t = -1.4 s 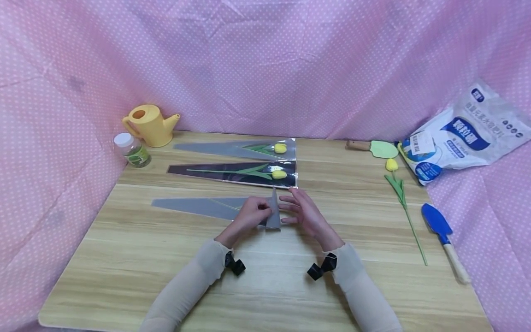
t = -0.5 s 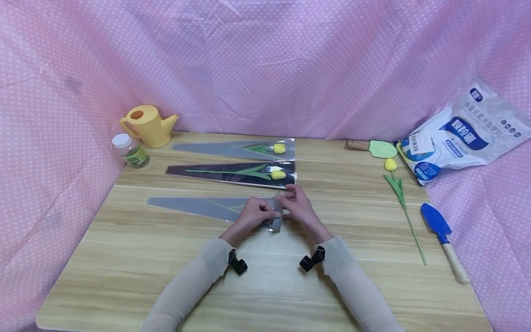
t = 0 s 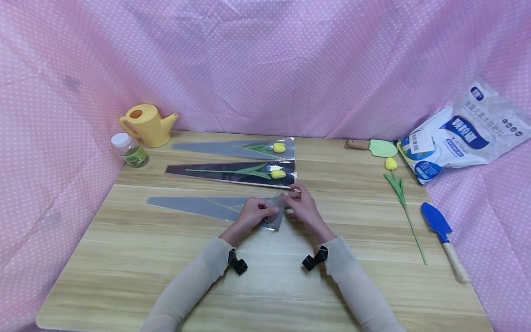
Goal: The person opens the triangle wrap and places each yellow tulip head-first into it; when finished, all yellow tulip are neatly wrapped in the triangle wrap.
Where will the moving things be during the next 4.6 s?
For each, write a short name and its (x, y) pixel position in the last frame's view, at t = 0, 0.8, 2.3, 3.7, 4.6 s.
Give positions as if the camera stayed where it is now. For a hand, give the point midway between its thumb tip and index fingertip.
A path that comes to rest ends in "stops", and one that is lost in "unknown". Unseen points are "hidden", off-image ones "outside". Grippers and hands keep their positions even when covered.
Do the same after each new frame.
right hand: (285, 193) (292, 201) (343, 182) (409, 209) (409, 213)

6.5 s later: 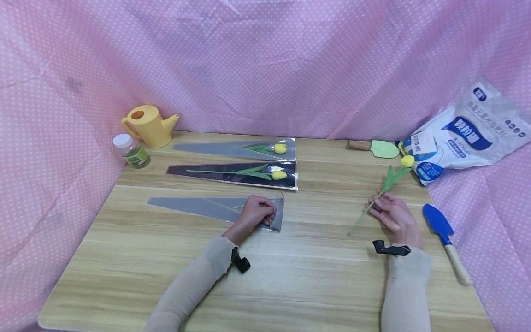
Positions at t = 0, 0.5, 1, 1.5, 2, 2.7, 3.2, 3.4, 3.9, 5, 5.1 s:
yellow tulip with green stem: (381, 194) (373, 193) (367, 197) (357, 199) (347, 199) (350, 198) (338, 202) (336, 201) (330, 203) (315, 200) (313, 200)
left hand: (274, 212) (274, 212) (275, 211) (275, 212) (274, 212) (274, 211) (275, 205) (277, 205) (279, 204) (283, 205) (284, 205)
right hand: (378, 197) (366, 196) (357, 199) (345, 199) (333, 198) (334, 198) (327, 199) (325, 200) (319, 202) (320, 195) (318, 196)

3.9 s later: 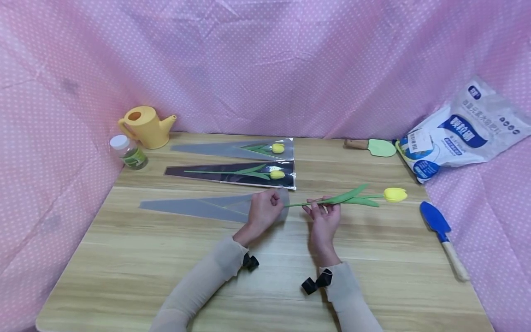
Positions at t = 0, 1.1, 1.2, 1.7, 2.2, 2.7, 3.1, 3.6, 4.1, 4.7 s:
yellow tulip with green stem: (328, 202) (313, 199) (311, 199) (302, 201) (296, 200) (298, 201) (295, 200) (299, 202) (297, 203) (291, 204)
right hand: (317, 201) (318, 194) (316, 195) (309, 197) (301, 198) (304, 199) (302, 198) (304, 200) (303, 201) (297, 200)

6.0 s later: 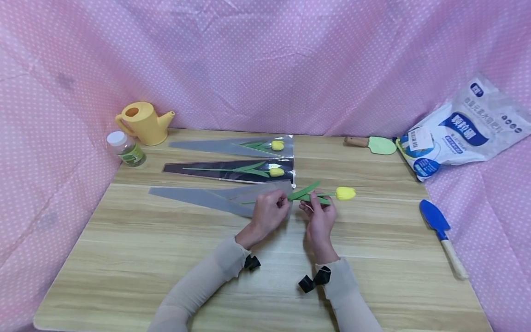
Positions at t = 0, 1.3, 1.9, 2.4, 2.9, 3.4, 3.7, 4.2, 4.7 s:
yellow tulip with green stem: (285, 197) (267, 200) (265, 199) (257, 199) (256, 200) (261, 199) stops
right hand: (313, 193) (294, 196) (304, 195) (295, 195) (294, 196) (301, 195) (306, 195) (312, 193) (324, 195)

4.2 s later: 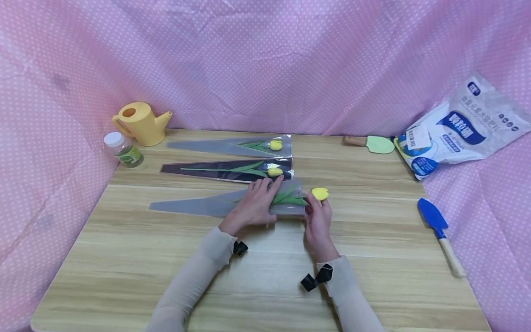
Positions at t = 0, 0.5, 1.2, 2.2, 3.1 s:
yellow tulip with green stem: (262, 200) (263, 201) (255, 202) (241, 202) (228, 202)
right hand: (310, 192) (322, 194) (316, 195) (305, 199) (293, 203)

